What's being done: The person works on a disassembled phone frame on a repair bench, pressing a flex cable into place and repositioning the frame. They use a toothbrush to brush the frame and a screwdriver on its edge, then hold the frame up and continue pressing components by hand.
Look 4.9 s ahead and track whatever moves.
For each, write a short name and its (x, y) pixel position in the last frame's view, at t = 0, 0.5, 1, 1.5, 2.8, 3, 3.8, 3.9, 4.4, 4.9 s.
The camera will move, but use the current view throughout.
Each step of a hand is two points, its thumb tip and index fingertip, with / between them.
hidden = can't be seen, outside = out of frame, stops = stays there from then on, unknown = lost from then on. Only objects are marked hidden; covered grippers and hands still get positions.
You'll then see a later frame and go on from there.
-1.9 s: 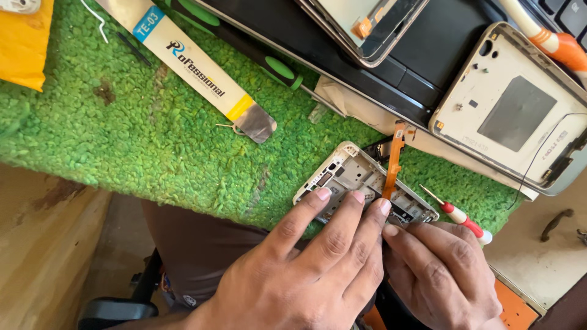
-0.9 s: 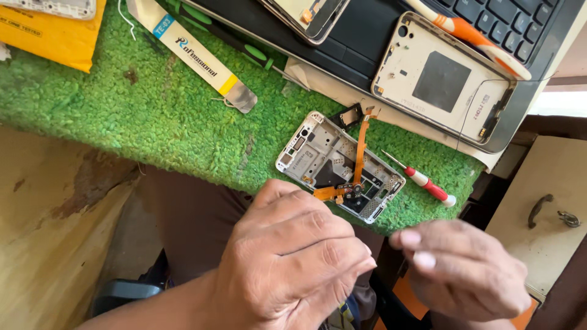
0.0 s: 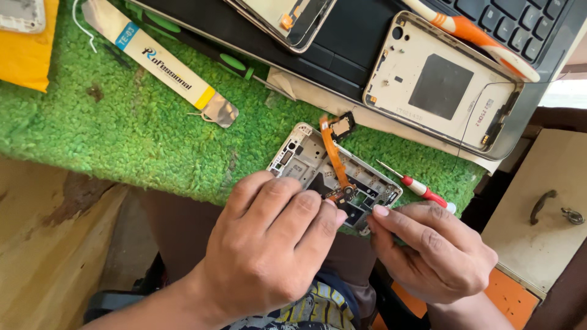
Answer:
orange flex cable with small circuit board: (341, 174) (336, 161) (334, 162) stops
small flat metal blade: (364, 208) (362, 198) (362, 196) (360, 196) stops
left hand: (328, 228)/(329, 205) (333, 213)/(336, 189) (335, 216)/(333, 189) (328, 230)/(335, 191) stops
right hand: (377, 209)/(389, 204) (372, 201)/(382, 195) (371, 198)/(381, 194) (369, 198)/(377, 193) (376, 195)/(382, 192) (373, 194)/(382, 191) (376, 195)/(382, 192) (375, 194)/(383, 191) (373, 194)/(381, 190) (372, 193)/(378, 189)

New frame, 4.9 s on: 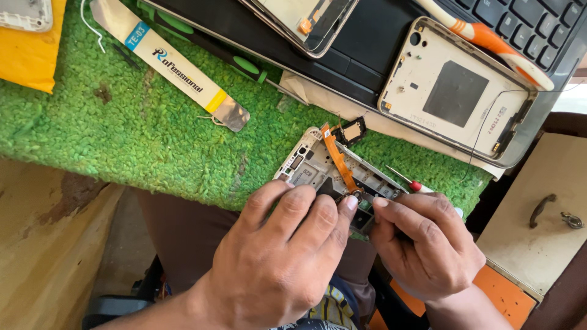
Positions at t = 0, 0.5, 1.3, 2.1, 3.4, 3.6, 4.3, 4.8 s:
left hand: (337, 240)/(347, 200) (337, 241)/(347, 199) (335, 245)/(344, 200) (335, 236)/(336, 199) stops
right hand: (380, 199)/(388, 196) (382, 202)/(392, 199) (401, 205)/(386, 202) (410, 203)/(389, 196) (407, 195)/(394, 200) stops

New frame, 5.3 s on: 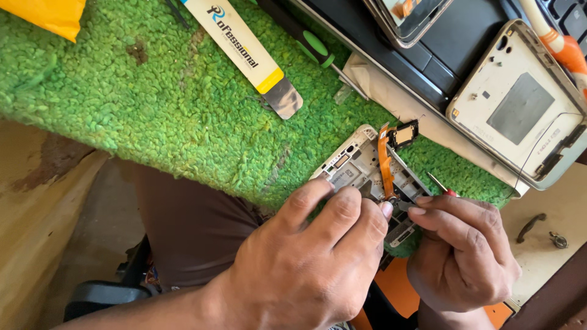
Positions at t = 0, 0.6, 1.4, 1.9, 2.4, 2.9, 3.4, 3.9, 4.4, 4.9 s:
orange flex cable with small circuit board: (387, 179) (388, 178) (388, 180) (400, 222) (414, 256) (412, 245) (387, 203) (410, 244) (402, 275) (424, 328)
silver phone frame: (373, 185) (374, 185) (372, 184) (374, 186) (374, 186) (374, 186) (374, 186) (381, 198) (393, 225) (393, 225)
small flat metal blade: (406, 206) (407, 206) (422, 214) (419, 262) (453, 273) (462, 246) (469, 238) (447, 203) (416, 228) (416, 228)
left hand: (372, 246)/(377, 202) (377, 247)/(379, 204) (375, 246)/(378, 206) (390, 292)/(415, 265) (386, 282)/(399, 294) (389, 252)/(365, 261) (358, 259)/(395, 232) (391, 270)/(405, 275) (380, 281)/(399, 300) (393, 329)/outside
right hand: (437, 204)/(425, 209) (438, 205)/(425, 207) (450, 203)/(443, 213) (432, 251)/(441, 267) (461, 262)/(475, 275) (463, 241)/(470, 250) (462, 239)/(481, 243) (410, 233)/(448, 213) (488, 241)/(511, 247) (461, 219)/(476, 213)

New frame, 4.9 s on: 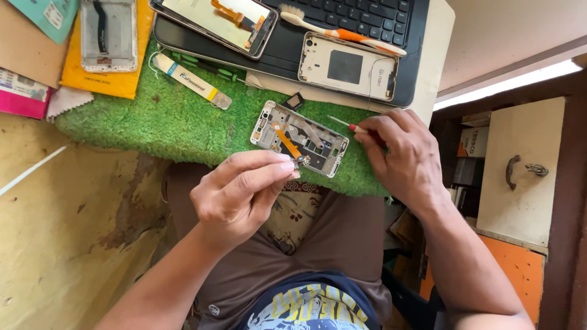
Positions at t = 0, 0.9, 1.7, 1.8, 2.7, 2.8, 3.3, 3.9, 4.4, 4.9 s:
orange flex cable with small circuit board: (292, 149) (292, 159) (292, 161) (291, 161) (293, 158) (295, 158) (306, 161) (299, 157) stops
orange and white toothbrush: (347, 35) (354, 15) (368, 192) (381, 185) (385, 180) (370, 191) (370, 194) (372, 179) (371, 188) (375, 189)
left hand: (292, 171)/(288, 164) (301, 174)/(301, 162) (298, 180)/(297, 170) (302, 180)/(302, 170) (302, 175)/(300, 165) (302, 176)/(302, 165) (303, 199)/(306, 187) (300, 199)/(307, 183) (304, 192)/(306, 182) (303, 193)/(305, 183)
right hand: (359, 133)/(364, 126) (355, 17)/(360, 15) (364, 191)/(362, 176) (379, 184)/(375, 171) (378, 178)/(378, 168) (372, 181)/(373, 171) (374, 190)/(364, 172) (375, 182)/(364, 167) (380, 184)/(364, 167) (375, 184)/(366, 171)

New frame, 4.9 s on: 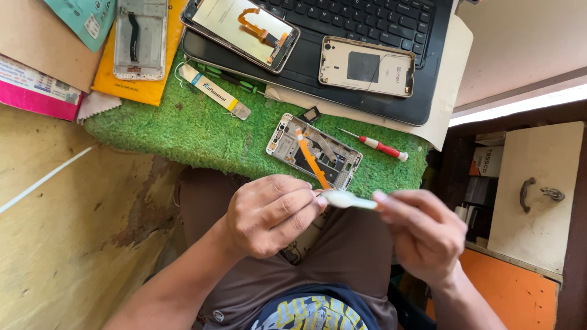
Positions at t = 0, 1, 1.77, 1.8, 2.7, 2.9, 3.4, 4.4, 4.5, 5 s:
orange flex cable with small circuit board: (318, 171) (318, 171) (318, 168) (319, 168) (331, 165) (331, 167) (327, 164) stops
orange and white toothbrush: (387, 208) (391, 193) (388, 201) (391, 196) (395, 192) (393, 187) (394, 190) (396, 202) (391, 206) (387, 207)
left hand: (316, 209)/(320, 199) (313, 202)/(320, 192) (315, 199)/(322, 190) (315, 199)/(323, 191) (327, 194)/(331, 194) (328, 193)/(334, 192) (322, 191)/(328, 191) (320, 189)/(328, 195) (321, 191)/(329, 196) (317, 192)/(326, 185)
right hand: (387, 203)/(379, 189) (391, 197)/(385, 182) (390, 199)/(386, 184) (391, 197)/(387, 183) (397, 198)/(385, 180) (394, 193)/(387, 177) (397, 193)/(389, 179) (395, 198)/(391, 186) (395, 202)/(391, 189) (390, 205)/(383, 193)

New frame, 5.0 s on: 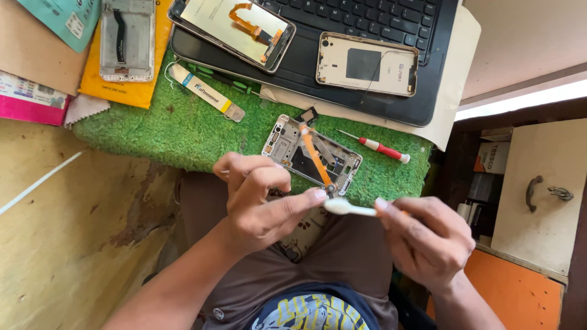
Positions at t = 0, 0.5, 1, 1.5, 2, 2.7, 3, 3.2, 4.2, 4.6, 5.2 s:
orange flex cable with small circuit board: (322, 171) (316, 172) (297, 142) (297, 142) (273, 150) (264, 134) (266, 135) (279, 141) (330, 155) (330, 155) (338, 159)
orange and white toothbrush: (387, 215) (373, 222) (404, 185) (392, 192) (390, 192) (348, 151) (368, 136) (376, 125) (365, 138) stops
left hand: (314, 199)/(323, 194) (317, 203)/(320, 192) (313, 184)/(312, 181) (312, 185)/(312, 181) (282, 173)/(273, 176) (273, 158)/(267, 159) (277, 159)/(273, 160) (285, 163)/(284, 162) (305, 159)/(305, 130) (306, 153)/(315, 135) (334, 199)/(339, 183)
right hand: (391, 212)/(383, 201) (374, 218)/(368, 209) (402, 190)/(396, 174) (397, 192)/(393, 179) (376, 196)/(377, 175) (334, 156)/(347, 150) (353, 138)/(361, 129) (372, 137)/(373, 110) (366, 184)/(372, 162) (369, 181)/(373, 161) (363, 185)/(372, 166)

